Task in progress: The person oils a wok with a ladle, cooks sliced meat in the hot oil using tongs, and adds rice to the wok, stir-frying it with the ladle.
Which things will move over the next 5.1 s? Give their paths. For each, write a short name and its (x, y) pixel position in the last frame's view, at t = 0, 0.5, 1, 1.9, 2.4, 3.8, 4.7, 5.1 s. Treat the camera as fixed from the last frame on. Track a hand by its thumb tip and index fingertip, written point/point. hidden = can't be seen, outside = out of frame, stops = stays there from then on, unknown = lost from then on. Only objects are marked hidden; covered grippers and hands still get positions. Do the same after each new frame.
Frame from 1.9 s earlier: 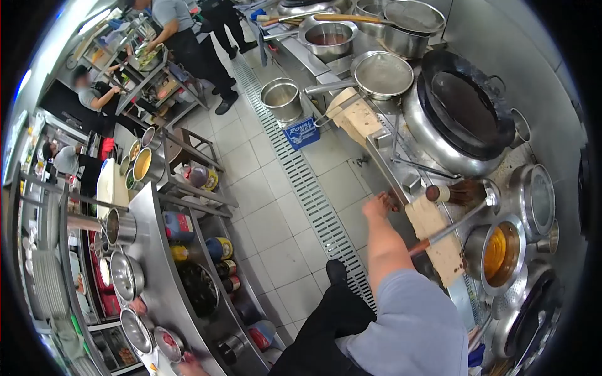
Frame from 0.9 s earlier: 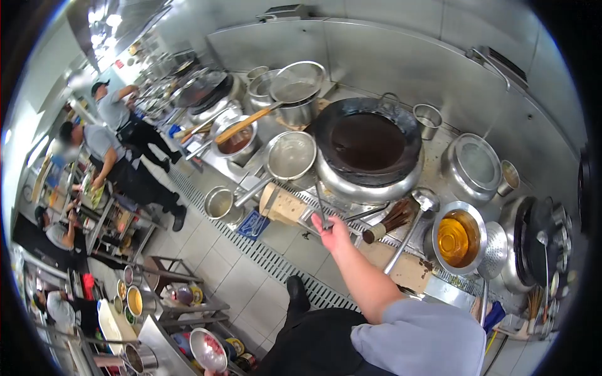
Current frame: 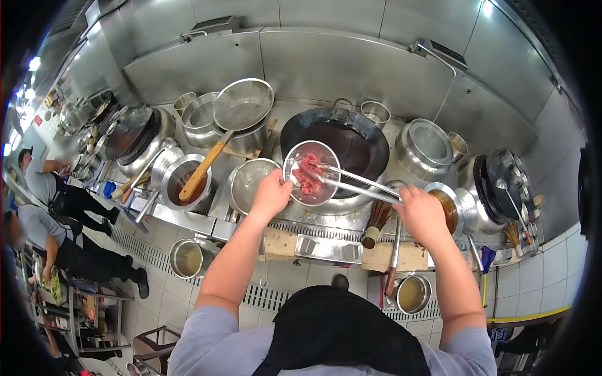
small steel meat bowl: (311, 173) (283, 168) (284, 159) (278, 171) (285, 156) (283, 154) (313, 145) (303, 141)
long metal tongs: (357, 183) (351, 143) (347, 144) (362, 135) (374, 124) (356, 153) (356, 159) (362, 169)
sliced meat: (309, 175) (280, 174) (275, 165) (278, 178) (281, 163) (323, 153) (304, 160) (325, 154)
left hand: (287, 181)/(284, 183) (266, 176)/(266, 178) (267, 171)/(264, 176) (259, 181)/(261, 186) (267, 167)/(266, 172) (268, 157)/(263, 158) (291, 151)/(286, 150) (285, 141)/(281, 139)
right hand: (399, 207)/(406, 197) (384, 155)/(389, 148) (390, 153)/(394, 142) (389, 140)/(389, 140) (410, 136)/(417, 131) (383, 162)/(388, 155) (389, 173)/(397, 165) (382, 190)/(390, 186)

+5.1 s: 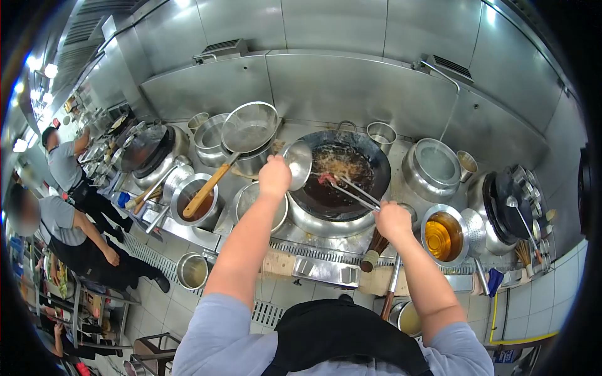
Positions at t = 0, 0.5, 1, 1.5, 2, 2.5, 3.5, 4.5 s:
small steel meat bowl: (296, 165) (253, 196) (249, 237) (324, 289) outside hidden hidden hidden
long metal tongs: (357, 193) (373, 233) (336, 261) hidden hidden hidden hidden hidden
left hand: (281, 165)/(279, 163) (232, 207)/(234, 206) (225, 245)/(226, 246) (295, 284)/(297, 284) outside outside (501, 330)/(498, 331) (485, 315)/(480, 316)
right hand: (376, 214)/(385, 210) (380, 268)/(401, 259) (328, 274)/(352, 276) (365, 307)/(356, 308) outside outside outside (535, 267)/(532, 266)

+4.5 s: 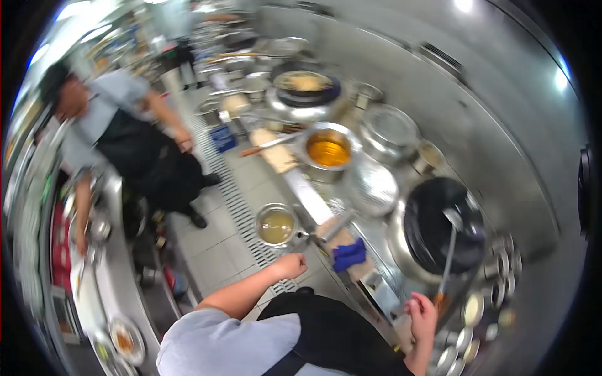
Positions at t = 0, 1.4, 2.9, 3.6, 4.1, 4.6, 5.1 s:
steel rice bowl: (125, 340) (125, 340) (362, 261) (457, 223) stops
cooked rice with brown topping: (124, 340) (124, 340) (353, 255) (447, 223) (461, 219) (459, 224) (487, 238)
steel ladle with wooden grip: (449, 258) hidden (474, 279) (463, 269) (453, 271) (457, 273) (470, 294)
left hand: (303, 265)/(301, 263) (134, 349)/(138, 346) (335, 274)/(336, 268) (442, 216)/(437, 219) (449, 220)/(445, 222) (444, 222)/(442, 223) (445, 223)/(447, 218)
right hand: (412, 302)/(411, 296) (420, 275)/(424, 269) (464, 328)/(464, 322) (456, 315)/(467, 303) (449, 300)/(453, 290) (459, 299)/(458, 287) (473, 313)/(472, 302)

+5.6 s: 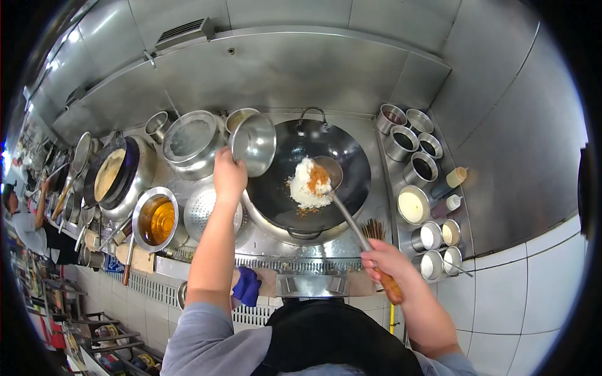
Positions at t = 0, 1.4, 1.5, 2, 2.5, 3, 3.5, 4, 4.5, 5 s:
steel rice bowl: (253, 145) (234, 332) (237, 353) outside outside outside outside outside outside hidden
steel ladle with wooden grip: (353, 224) (357, 194) (363, 211) hidden hidden hidden hidden hidden (376, 246) (354, 203)
left hand: (239, 160)/(236, 153) (235, 346)/(230, 337) (241, 362)/(237, 354) outside outside unknown
right hand: (363, 258)/(359, 250) (386, 226)/(375, 206) (379, 222)/(366, 207) (314, 273)/(297, 264) (265, 367)/(252, 364) outside unknown

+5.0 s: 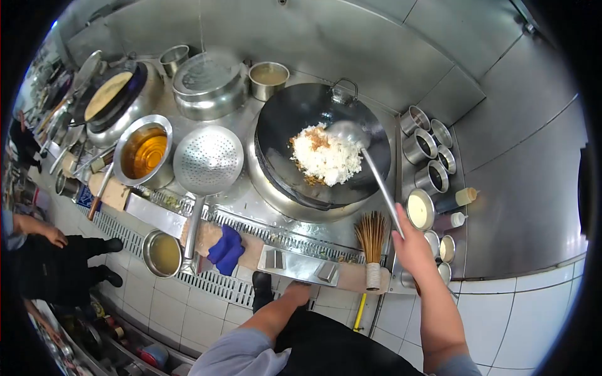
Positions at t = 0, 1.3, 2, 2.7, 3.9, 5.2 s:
cooked rice with brown topping: (325, 155) (325, 149) (328, 148) (321, 146) (319, 161) (316, 148)
steel ladle with wooden grip: (379, 183) (383, 189) (378, 195) (360, 159) (372, 213) (356, 180)
black two-handled wok: (323, 145) (323, 145) (323, 145) (323, 145) (326, 159) (328, 143)
blue cloth: (226, 249) (229, 242) (274, 243) (300, 206) (309, 234) (304, 213)
left hand: (306, 289)/(308, 281) (236, 253)/(225, 248) (267, 230)/(279, 225) (300, 187)/(306, 196) (312, 222)/(313, 223) (309, 193)/(312, 203)
right hand: (395, 237)/(398, 208) (399, 243)/(401, 217) (389, 230)/(389, 210) (369, 178)/(368, 166) (396, 251)/(396, 231) (360, 209)/(366, 189)

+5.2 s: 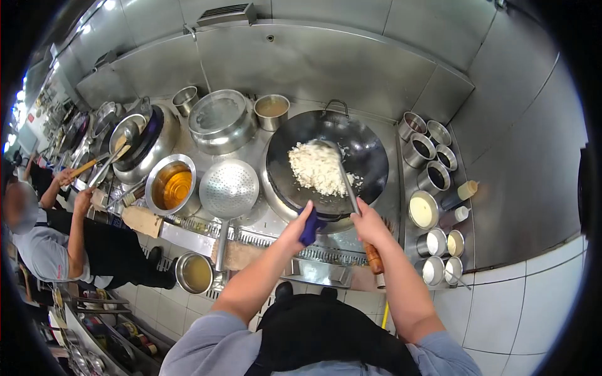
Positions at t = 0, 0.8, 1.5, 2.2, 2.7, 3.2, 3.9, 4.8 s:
cooked rice with brown topping: (318, 168) (313, 167) (316, 169) (310, 167) (312, 169) (316, 175) (320, 180) (328, 177)
steel ladle with wooden grip: (350, 193) (355, 185) (378, 186) (363, 196) (340, 179) (369, 184) (380, 196) (379, 215)
blue cloth: (310, 225) (262, 257) (262, 257) (262, 257) (262, 257) (265, 249) (291, 242) (329, 221)
left hand: (313, 208)/(317, 217) (285, 280)/(276, 272) (331, 293)/(331, 287) (322, 285)/(321, 285) (289, 288)/(291, 292) (273, 258)/(261, 251) (284, 234)/(296, 228) (326, 206)/(330, 208)
right hand: (355, 216)/(361, 199) (362, 215)/(363, 193) (392, 217)/(390, 194) (375, 221)/(373, 202) (360, 206)/(355, 185) (394, 215)/(389, 194) (405, 231)/(400, 210) (404, 251)/(404, 230)

